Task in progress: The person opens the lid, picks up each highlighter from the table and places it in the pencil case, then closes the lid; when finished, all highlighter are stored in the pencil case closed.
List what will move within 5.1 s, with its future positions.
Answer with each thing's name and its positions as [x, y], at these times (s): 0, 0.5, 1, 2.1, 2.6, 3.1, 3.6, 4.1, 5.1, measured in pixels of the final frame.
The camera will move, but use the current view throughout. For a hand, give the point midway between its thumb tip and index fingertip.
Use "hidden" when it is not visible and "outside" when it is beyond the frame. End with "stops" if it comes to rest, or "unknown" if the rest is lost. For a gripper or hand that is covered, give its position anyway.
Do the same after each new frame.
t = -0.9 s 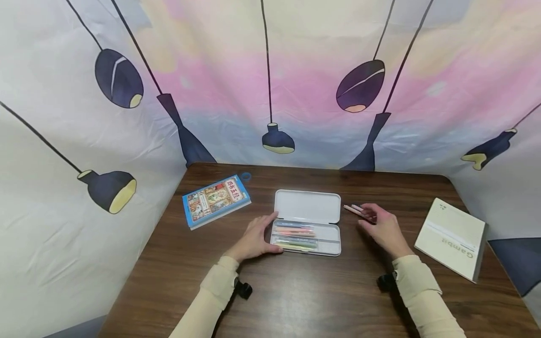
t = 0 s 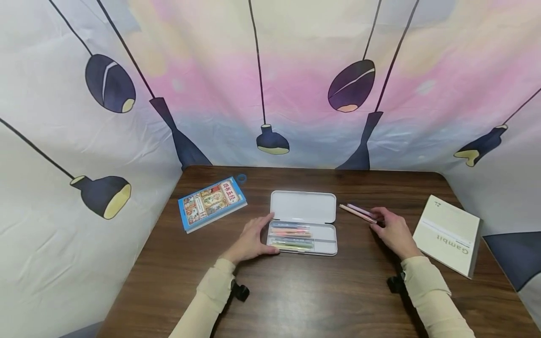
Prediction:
peach highlighter: [358, 214] [357, 216] [358, 213] [309, 223] [293, 231] stops
right hand: [366, 218] [363, 221] [365, 219] [315, 225] [297, 231] [303, 229] [351, 214] [370, 215] [370, 214]

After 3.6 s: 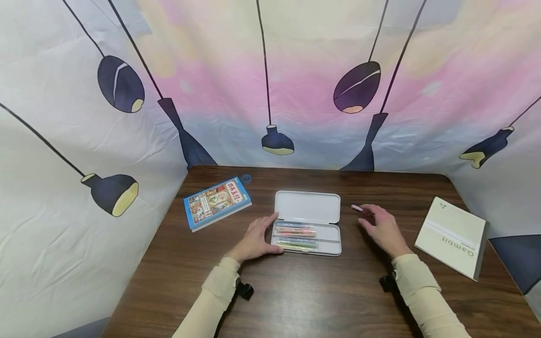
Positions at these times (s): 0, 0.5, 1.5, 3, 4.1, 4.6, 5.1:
pink highlighter: [358, 208] [371, 213] [370, 214] [298, 229] stops
right hand: [355, 214] [374, 215] [374, 215] [301, 230] [332, 200] [329, 202] [331, 210]

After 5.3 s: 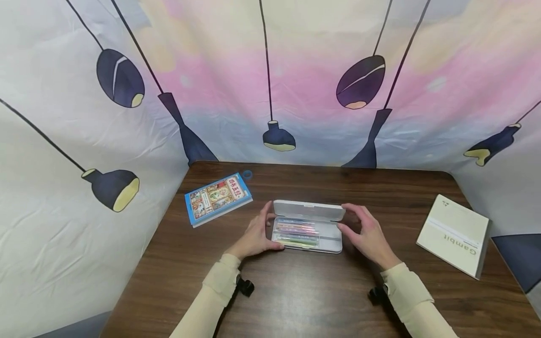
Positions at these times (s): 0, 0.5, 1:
right hand: [334, 216] [335, 238] [330, 232]

